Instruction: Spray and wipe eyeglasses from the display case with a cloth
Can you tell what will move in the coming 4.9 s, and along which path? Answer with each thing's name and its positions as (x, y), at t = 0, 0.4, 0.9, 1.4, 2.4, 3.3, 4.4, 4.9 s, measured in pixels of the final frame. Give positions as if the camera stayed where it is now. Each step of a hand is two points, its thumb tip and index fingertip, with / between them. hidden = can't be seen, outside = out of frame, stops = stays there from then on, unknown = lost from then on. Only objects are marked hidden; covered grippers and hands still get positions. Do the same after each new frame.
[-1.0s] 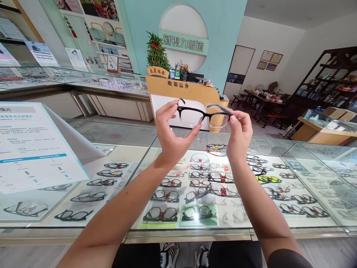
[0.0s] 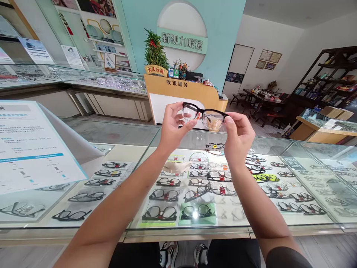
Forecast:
black-rimmed eyeglasses: (203, 116) (203, 117) (205, 118) (204, 118) (204, 123) (201, 114) (213, 147) (217, 158)
left hand: (196, 124)/(183, 106) (196, 124)/(185, 105) (198, 125)/(186, 108) (198, 126)/(183, 108) (204, 134)/(193, 105) (204, 124)/(202, 126) unknown
right hand: (227, 117)/(225, 117) (227, 118)/(226, 118) (227, 118)/(227, 114) (228, 117)/(228, 113) (210, 127)/(209, 130) (204, 128)/(200, 128) (258, 108)/(247, 131) (244, 112)/(235, 124)

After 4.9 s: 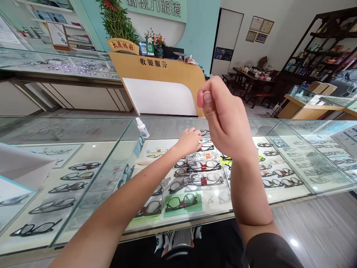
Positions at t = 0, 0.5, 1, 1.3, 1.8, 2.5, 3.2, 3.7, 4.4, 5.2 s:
translucent brown eyeglasses: hidden hidden (187, 100) (177, 83) (163, 104) (152, 104) (151, 105) (142, 106) (151, 105) (163, 110)
right hand: (199, 89)/(195, 108) (210, 81)/(207, 114) (203, 84)/(204, 113) (168, 110)/(180, 121) (163, 110)/(175, 125) (156, 115)/(156, 122) (155, 115)/(158, 121) (185, 98)/(186, 105) (156, 110)/(159, 114) (173, 116)/(173, 90)

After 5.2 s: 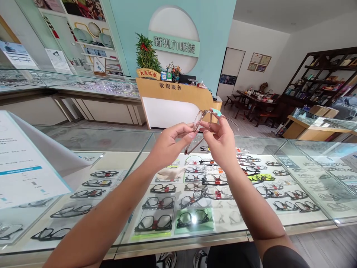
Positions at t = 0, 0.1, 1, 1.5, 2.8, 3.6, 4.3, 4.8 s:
translucent brown eyeglasses: (197, 128) (198, 128) (177, 120) (164, 113) (204, 141) (200, 147) (186, 156) (187, 158)
small white spray bottle: hidden hidden (164, 145) (164, 145) (164, 141) (170, 156) (174, 158) (175, 158)
left hand: (197, 135)/(196, 138) (197, 135)/(196, 138) (178, 116)/(177, 122) (163, 109)/(165, 117) (169, 141)/(161, 136) (160, 136)/(170, 161) (178, 145)/(176, 166) (176, 145)/(177, 165)
right hand: (204, 132)/(206, 114) (205, 133)/(206, 113) (199, 132)/(204, 132) (197, 149)/(203, 158) (203, 148)/(196, 148) (200, 153)/(192, 153) (190, 161)/(179, 166) (190, 160)/(179, 168)

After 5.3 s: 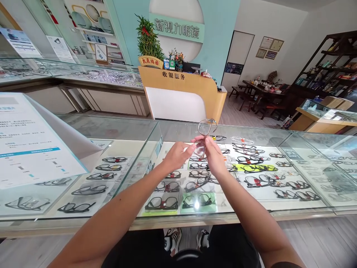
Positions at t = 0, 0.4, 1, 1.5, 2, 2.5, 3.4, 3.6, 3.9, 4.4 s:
translucent brown eyeglasses: (203, 138) (198, 140) (196, 141) (198, 141) (199, 140) (199, 140) (198, 141) (197, 141) stops
small white spray bottle: (186, 150) (181, 143) (165, 132) (159, 134) stops
cream cleaning cloth: (176, 160) (176, 160) (176, 160) (176, 160) (176, 160) (182, 158) (185, 136) (188, 134) (188, 134) (191, 137)
left hand: (196, 144)/(185, 159) (183, 131)/(181, 152) (171, 128)/(170, 134) (165, 135)/(162, 133) (179, 139)/(176, 139) (180, 163)/(180, 159) (181, 132)/(179, 132) (185, 135)/(180, 135) (189, 137)/(182, 138) (194, 138)/(185, 137)
right hand: (206, 137)/(195, 140) (199, 141)/(189, 147) (198, 141)/(189, 148) (201, 140)/(191, 146) (201, 140)/(192, 145) (201, 139)/(192, 145) (200, 139)/(192, 146) (199, 140)/(190, 147) (197, 142)/(189, 150) (195, 143)/(189, 153)

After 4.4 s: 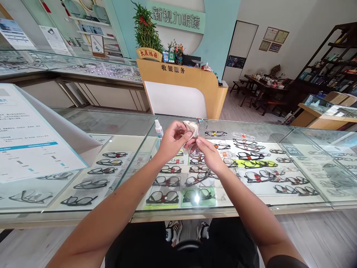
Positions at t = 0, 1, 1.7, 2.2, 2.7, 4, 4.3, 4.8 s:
translucent brown eyeglasses: (195, 138) (196, 139) (193, 141) (192, 141) (193, 141) (203, 132) stops
cream cleaning cloth: (190, 131) (192, 131) (188, 134) (185, 135) (186, 135) (198, 152) (197, 153) (195, 154)
left hand: (194, 133)/(185, 132) (193, 132)/(187, 123) (196, 139)/(192, 137) (188, 129)/(190, 137) (196, 142)/(193, 139) (197, 137)/(203, 143) (198, 137)/(198, 148) (199, 138)/(201, 150)
right hand: (195, 138)/(189, 148) (194, 140)/(188, 150) (192, 142)/(185, 153) (191, 143)/(187, 156) (190, 143)/(185, 156) (207, 132)/(195, 138) (204, 133)/(192, 136) (204, 133)/(192, 136)

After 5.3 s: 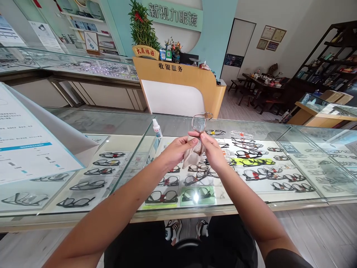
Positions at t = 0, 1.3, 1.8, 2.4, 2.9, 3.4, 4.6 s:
left hand: (199, 139)/(198, 144) (205, 146)/(201, 140) (200, 141)/(202, 142) (199, 137)/(198, 146) (201, 142)/(205, 140) (205, 152)/(202, 145) (198, 138)/(196, 142)
right hand: (200, 133)/(188, 136) (202, 133)/(190, 130) (206, 130)/(192, 132) (202, 132)/(189, 132) (207, 129)/(193, 131) (204, 131)/(191, 132) unknown

